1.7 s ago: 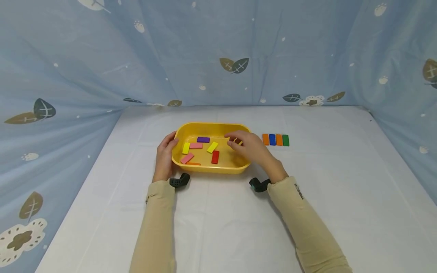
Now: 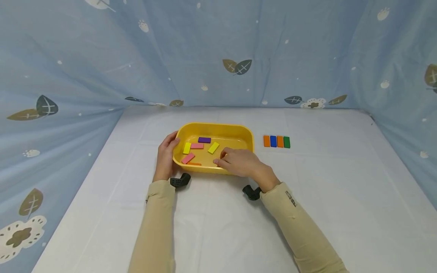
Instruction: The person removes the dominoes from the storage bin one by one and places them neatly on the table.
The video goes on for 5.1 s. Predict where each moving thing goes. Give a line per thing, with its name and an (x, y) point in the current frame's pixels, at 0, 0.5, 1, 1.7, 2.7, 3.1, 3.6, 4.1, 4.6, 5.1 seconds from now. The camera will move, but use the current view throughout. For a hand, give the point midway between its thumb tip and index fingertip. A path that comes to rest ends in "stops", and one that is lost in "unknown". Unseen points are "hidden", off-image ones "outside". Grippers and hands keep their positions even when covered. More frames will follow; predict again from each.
red domino: (218, 161) (220, 163) (223, 164) (236, 149) (278, 131) (283, 130) (294, 136) (296, 141) stops
right hand: (217, 162) (221, 169) (217, 167) (230, 147) (276, 125) (284, 126) (295, 132) (297, 137) (296, 141) (294, 142)

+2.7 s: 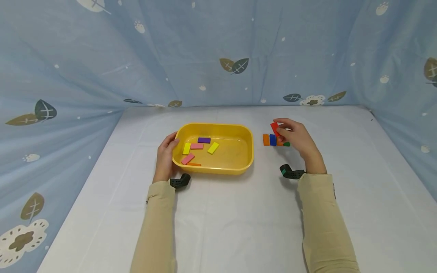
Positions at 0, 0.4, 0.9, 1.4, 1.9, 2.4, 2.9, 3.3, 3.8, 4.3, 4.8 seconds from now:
red domino: (276, 130) (282, 129) (292, 134) (294, 139) stops
right hand: (275, 124) (282, 124) (294, 130) (296, 135) (295, 139) (293, 140) (294, 138) (292, 122) (270, 120) (235, 134) (212, 151)

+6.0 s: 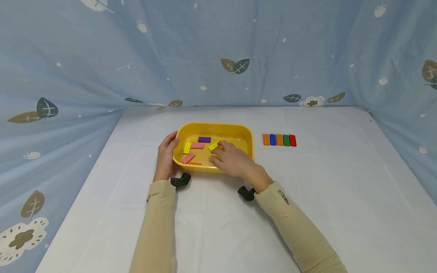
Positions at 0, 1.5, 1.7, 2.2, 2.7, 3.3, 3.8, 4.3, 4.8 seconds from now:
yellow domino: (214, 146) (219, 157) (219, 158) (213, 150) (228, 136) (262, 123) (290, 122) (303, 132) (301, 140)
right hand: (209, 157) (219, 158) (219, 158) (212, 153) (226, 137) (261, 120) (292, 116) (305, 127) (305, 135)

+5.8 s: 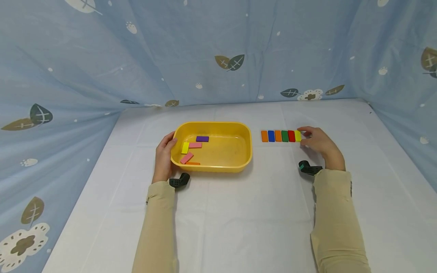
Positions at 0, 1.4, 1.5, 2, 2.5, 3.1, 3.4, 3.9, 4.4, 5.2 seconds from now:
right hand: (301, 137) (294, 117) (291, 115) (254, 120) (217, 153) (196, 162) (186, 157) (178, 161) (183, 165) (184, 160)

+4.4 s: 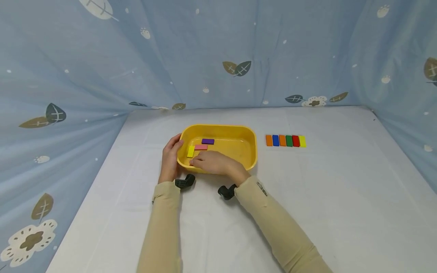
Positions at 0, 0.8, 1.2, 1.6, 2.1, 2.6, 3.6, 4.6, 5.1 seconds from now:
orange domino: hidden (195, 162) (213, 151) (238, 145) (263, 133) (294, 125) (312, 140) stops
right hand: (189, 166) (191, 161) (208, 151) (233, 146) (258, 132) (293, 122) (313, 136) (310, 141) (311, 142)

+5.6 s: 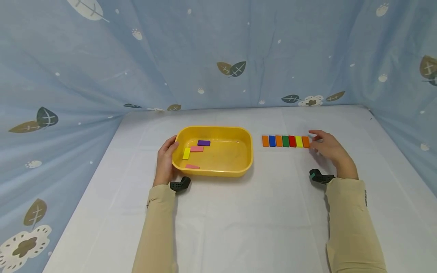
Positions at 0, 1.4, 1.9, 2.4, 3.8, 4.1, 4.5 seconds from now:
pink domino: (193, 166) (193, 166) (193, 166) (189, 166) (194, 166) (202, 158) (219, 154)
right hand: (310, 137) (231, 149) (199, 161) (185, 168) (191, 171) (200, 162) (217, 157)

